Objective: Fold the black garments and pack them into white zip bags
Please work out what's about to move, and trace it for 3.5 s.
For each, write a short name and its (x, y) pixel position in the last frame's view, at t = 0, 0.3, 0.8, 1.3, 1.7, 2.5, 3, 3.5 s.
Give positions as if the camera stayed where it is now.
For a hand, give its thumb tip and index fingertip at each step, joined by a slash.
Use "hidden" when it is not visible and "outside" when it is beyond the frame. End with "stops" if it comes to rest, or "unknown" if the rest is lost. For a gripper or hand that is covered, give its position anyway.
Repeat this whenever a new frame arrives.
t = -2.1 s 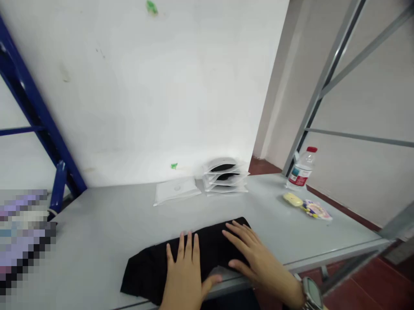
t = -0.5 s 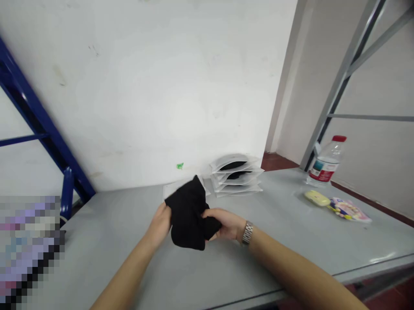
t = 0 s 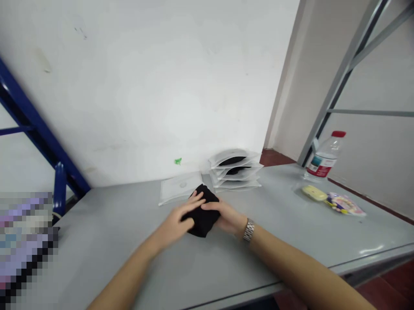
black garment: (202, 212) (201, 208) (198, 213) (198, 220) (206, 229) (200, 205) (192, 212) (178, 197)
white zip bag: (180, 187) (179, 187) (176, 197) (183, 182) (174, 198) (198, 206) (179, 209) (176, 189)
left hand: (191, 218)/(206, 198) (179, 199)/(180, 193) (180, 201)/(182, 207) (172, 198)/(174, 200) (188, 210)/(195, 203) (207, 234)/(212, 242) (195, 224)/(202, 201) (178, 201)/(176, 185)
right hand: (204, 204)/(198, 194) (205, 201)/(202, 195) (201, 203)/(196, 199) (199, 208)/(194, 203) (200, 214)/(197, 208) (200, 202)/(199, 204) (198, 226)/(199, 223) (207, 206)/(203, 205)

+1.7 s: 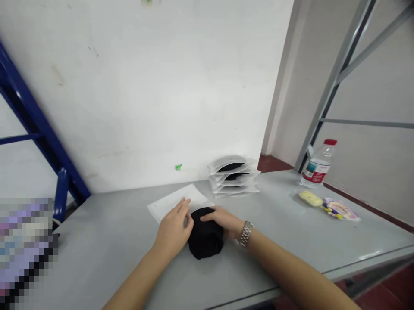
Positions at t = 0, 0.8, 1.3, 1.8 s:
black garment: (206, 234) (200, 210) (192, 217) (178, 203)
white zip bag: (176, 203) (204, 208) (185, 213) (175, 196)
left hand: (189, 215)/(195, 209) (207, 239)/(212, 247) (195, 230)/(202, 206) (179, 207)/(176, 191)
right hand: (201, 219)/(197, 214) (200, 208)/(199, 210) (199, 231)/(199, 228) (207, 211)/(203, 210)

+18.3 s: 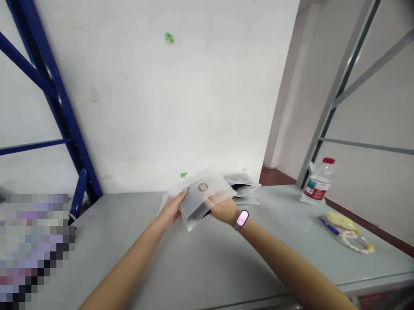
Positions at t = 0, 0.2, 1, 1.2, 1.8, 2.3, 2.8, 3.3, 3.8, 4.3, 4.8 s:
black garment: (199, 201) (199, 235) (200, 211) (192, 213) (205, 247) (189, 225) (195, 250) (202, 231) (202, 258) (208, 255) (208, 255)
white zip bag: (202, 193) (183, 191) stops
left hand: (186, 190)/(192, 195) (173, 187)/(169, 190) (194, 211)/(192, 203) (190, 208)/(187, 199) (191, 224)/(192, 214) (139, 228)/(135, 230) (159, 264)/(161, 263) (156, 254)/(166, 246) (167, 276)/(173, 259) (183, 258)/(189, 230) (176, 271)/(175, 239)
right hand: (209, 203)/(200, 200) (207, 226)/(201, 224) (207, 205)/(202, 199) (205, 210)/(209, 191) (213, 222)/(215, 229) (251, 206)/(245, 208) (263, 257)/(258, 265) (253, 230)/(241, 229) (229, 286)/(214, 274) (231, 243)/(225, 222) (243, 271)/(229, 241)

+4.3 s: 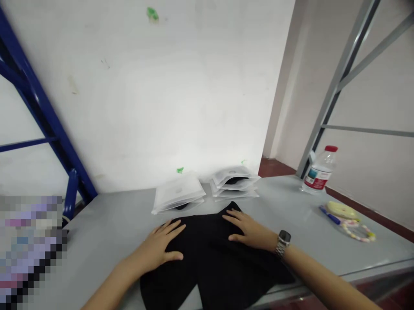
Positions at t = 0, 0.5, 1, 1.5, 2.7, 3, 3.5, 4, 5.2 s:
black garment: (181, 207) (181, 207) (177, 204) (173, 200) (199, 206) (202, 217) (195, 210) (206, 207) (211, 219)
left hand: (180, 255)/(187, 226) (174, 268)/(172, 236) (166, 206)/(173, 192) (165, 201)/(172, 193) (181, 205)/(178, 201) (178, 240)/(186, 212) (167, 197)/(167, 197) (168, 197)/(173, 196) (181, 218)/(180, 205)
right hand: (229, 237)/(223, 216) (242, 265)/(227, 235) (192, 212)/(182, 207) (183, 198)/(180, 196) (218, 200)/(215, 198) (219, 206)/(215, 195) (233, 202)/(227, 204) (239, 179)/(240, 184) unknown

